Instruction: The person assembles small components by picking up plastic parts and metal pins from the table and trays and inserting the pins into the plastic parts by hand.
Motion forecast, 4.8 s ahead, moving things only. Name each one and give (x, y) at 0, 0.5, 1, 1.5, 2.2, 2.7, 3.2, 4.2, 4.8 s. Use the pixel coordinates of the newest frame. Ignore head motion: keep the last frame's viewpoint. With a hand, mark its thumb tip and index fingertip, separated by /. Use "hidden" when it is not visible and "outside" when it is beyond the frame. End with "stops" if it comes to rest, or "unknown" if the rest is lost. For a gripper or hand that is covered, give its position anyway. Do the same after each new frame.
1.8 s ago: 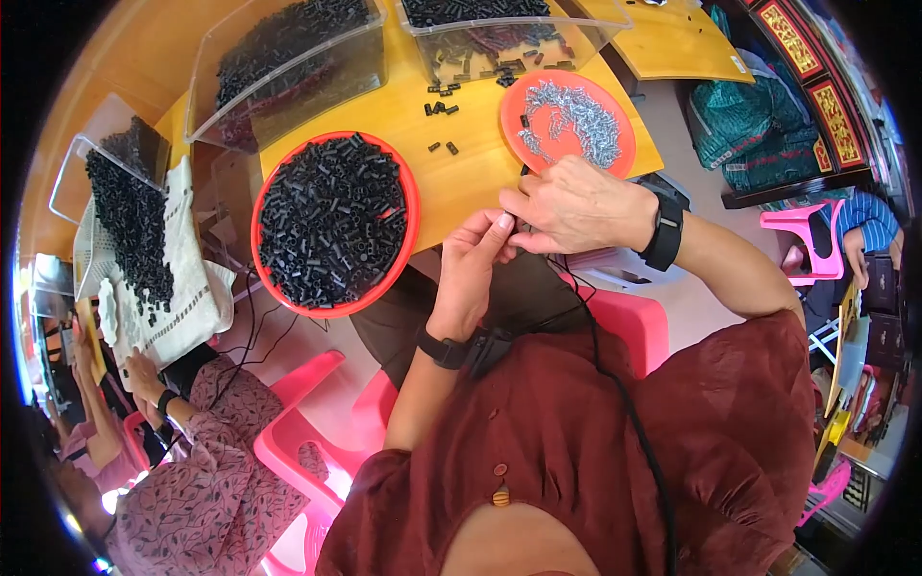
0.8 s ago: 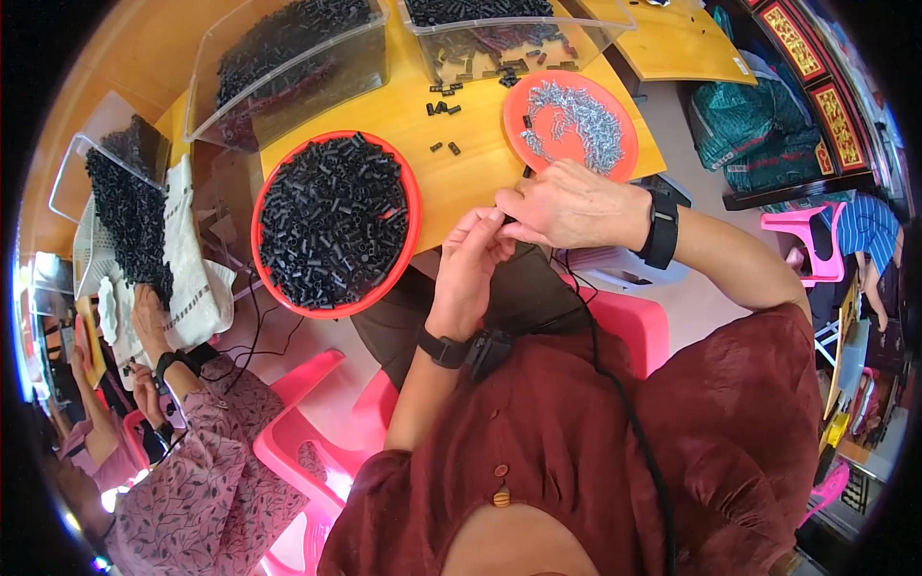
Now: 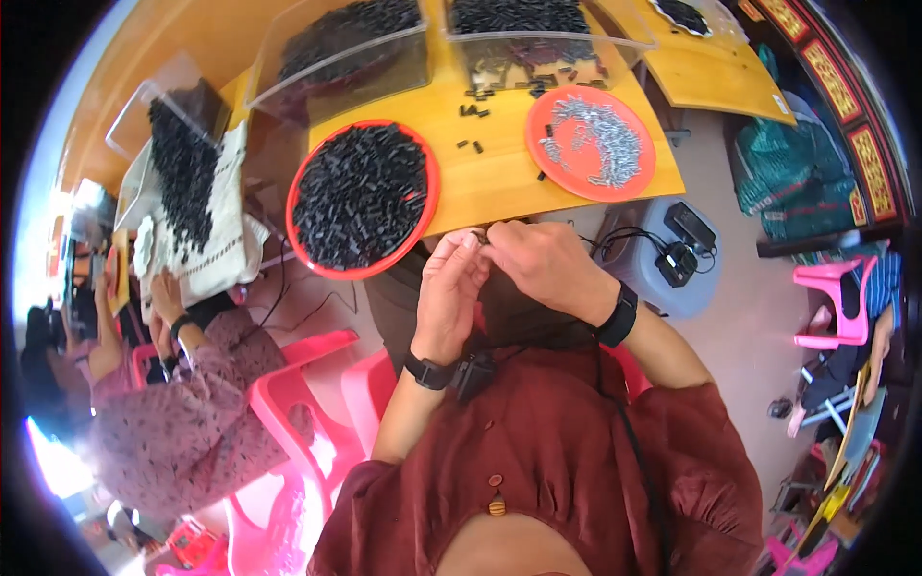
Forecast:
small black plastic part: (480, 235) (473, 299) (475, 307) (471, 296) (462, 302) (461, 313) (463, 317) (484, 322) (486, 316)
left hand: (466, 238)/(475, 233) (458, 294)/(471, 283) (461, 302)/(473, 299) (451, 295)/(467, 275) (447, 303)/(450, 276) (443, 312)/(445, 284) (448, 318)/(447, 285) (470, 319)/(475, 282) (473, 307)/(496, 306)
right hand: (494, 254)/(504, 243) (475, 290)/(456, 284) (485, 305)/(461, 293) (497, 303)/(498, 289) (493, 316)/(492, 310) (491, 330)/(492, 326) (491, 331)/(495, 332) (498, 343)/(488, 317) (495, 335)/(494, 310)

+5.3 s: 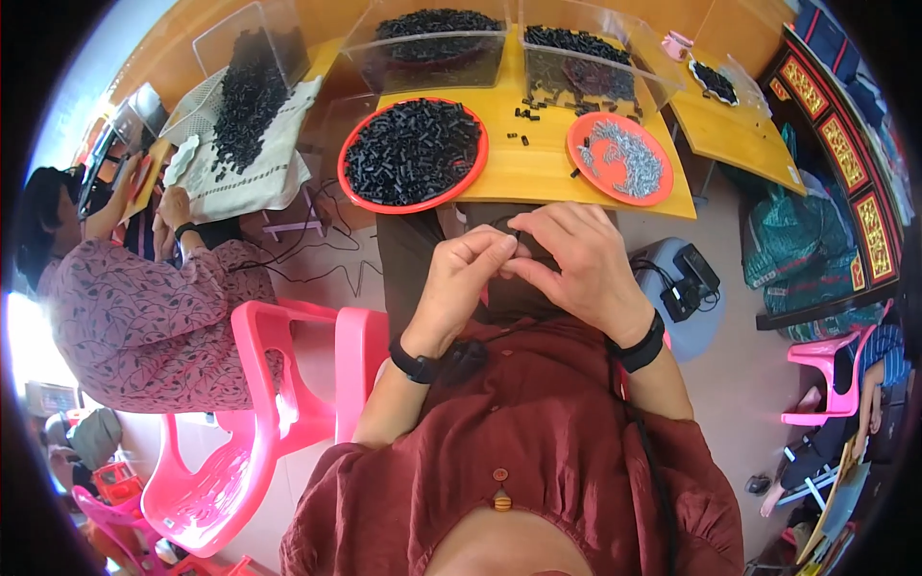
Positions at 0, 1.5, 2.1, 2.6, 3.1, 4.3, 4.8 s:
left hand: (511, 243)/(525, 257) (475, 232)/(486, 239) (306, 340)/(333, 328) (305, 360)/(335, 340) (287, 387)/(313, 356) (281, 444)/(287, 394) unknown
right hand: (518, 266)/(528, 231) (538, 204)/(565, 211) (509, 235)/(505, 249) (511, 245)/(509, 252) (513, 248)/(509, 252) (512, 248)/(508, 252) (500, 255)/(497, 260)

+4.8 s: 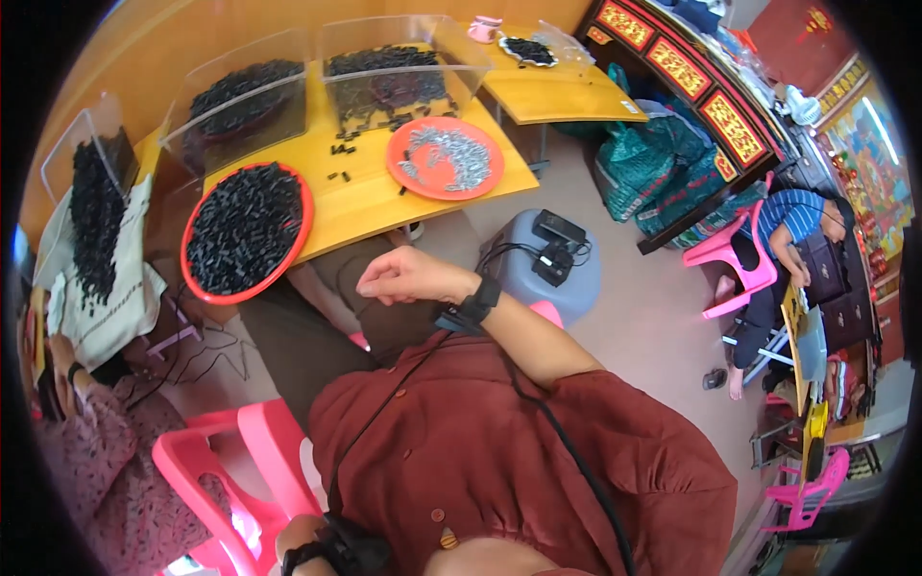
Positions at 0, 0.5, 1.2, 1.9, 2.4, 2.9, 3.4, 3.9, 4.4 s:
right hand: (362, 295)/(362, 300) (439, 177)/(439, 170) (398, 198)/(400, 193) (450, 160)/(452, 164) (441, 166)/(448, 159) (368, 229)/(362, 222) (354, 257)/(342, 252) (348, 259)/(332, 243) (346, 263)/(334, 242)

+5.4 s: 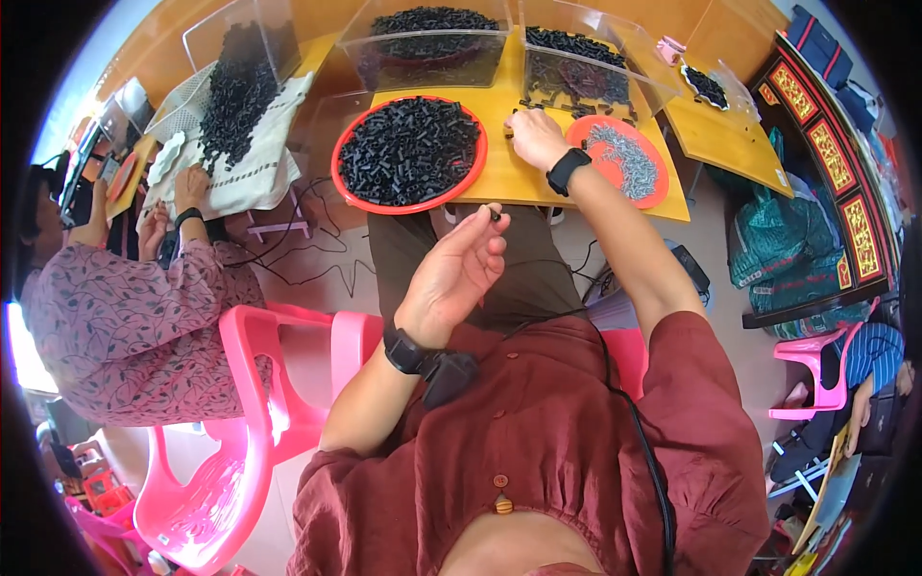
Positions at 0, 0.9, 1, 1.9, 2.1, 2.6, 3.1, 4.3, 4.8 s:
small black plastic part: (509, 135) (500, 208) (497, 211) (500, 220) (503, 220) (505, 224) (497, 224) (503, 225) hidden
left hand: (477, 212)/(495, 210) (468, 208)/(485, 202) (466, 211)/(484, 205) (464, 211)/(481, 196) (468, 209)/(482, 195) (467, 211)/(485, 203) (465, 211)/(482, 195) (485, 220)/(492, 200) (489, 225)/(490, 199)
right hand: (513, 131)/(514, 131) (514, 210)/(507, 196) (507, 219)/(505, 205) (510, 232)/(517, 219) (512, 229)/(519, 218) (512, 235)/(521, 223) (511, 234)/(518, 224) (512, 241)/(519, 232) (515, 244)/(514, 209)

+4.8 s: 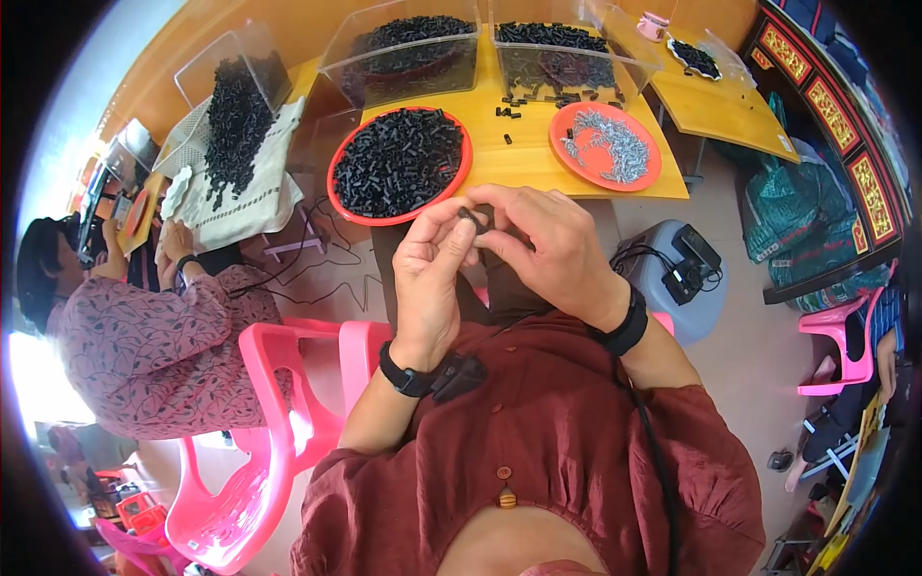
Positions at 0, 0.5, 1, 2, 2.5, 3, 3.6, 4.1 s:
small black plastic part: (471, 217) (487, 226) (496, 244) hidden hidden hidden hidden hidden
small black plastic part: (507, 138) (507, 138) (507, 138) (507, 138) (507, 135) (471, 196) hidden hidden
left hand: (465, 222)/(465, 197) (475, 220)/(493, 226) (485, 239)/(499, 248) (484, 219)/(500, 226) (501, 232)/(509, 233) (472, 217)/(472, 202) (504, 231)/(504, 228) (495, 232)/(499, 243)
right hand: (490, 238)/(483, 205) (495, 250)/(495, 211) (500, 260)/(514, 229) (543, 209)/(559, 200) (507, 140)/(513, 131) (480, 191)/(478, 175) (503, 218)/(501, 210) (504, 213)/(504, 216)

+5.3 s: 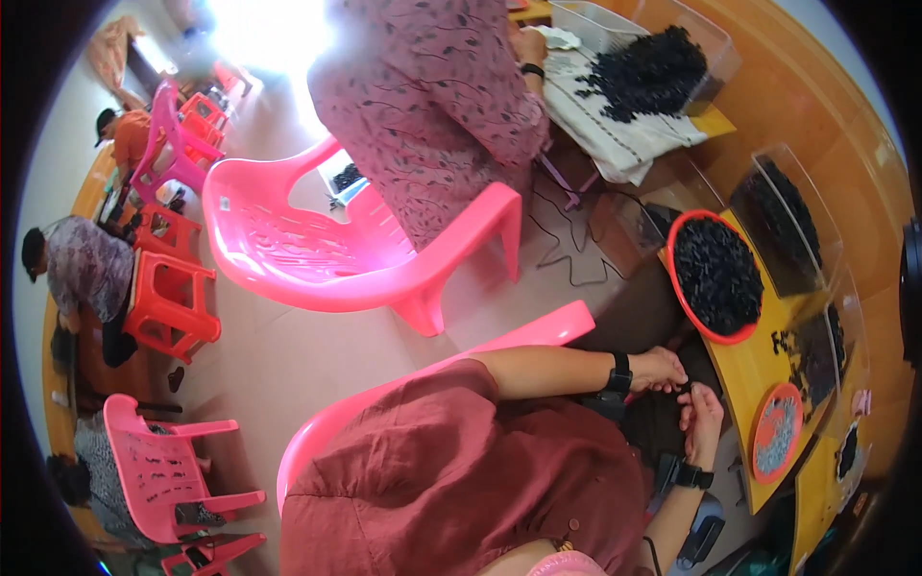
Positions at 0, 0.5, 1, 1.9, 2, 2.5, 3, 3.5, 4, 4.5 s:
small black plastic part: (683, 387) (677, 376) (665, 371) (673, 371) (675, 371) hidden hidden hidden hidden hidden
left hand: (685, 379)/(681, 378) (673, 365)/(672, 366) (668, 360)/(666, 361) (678, 360)/(676, 362) (679, 360)/(677, 362) (724, 371)/(725, 372) (716, 390)/(723, 387) (722, 391)/(719, 388) (725, 393)/(721, 393) (724, 363)/(722, 367)
right hand: (699, 385)/(691, 384) (688, 379)/(680, 378) (783, 417)/(780, 420) (772, 418)/(772, 419) (772, 419)/(772, 419) (764, 406)/(769, 391) (725, 396)/(738, 381) (733, 397)/(744, 396) (756, 397)/(760, 394) (799, 405)/(801, 403)

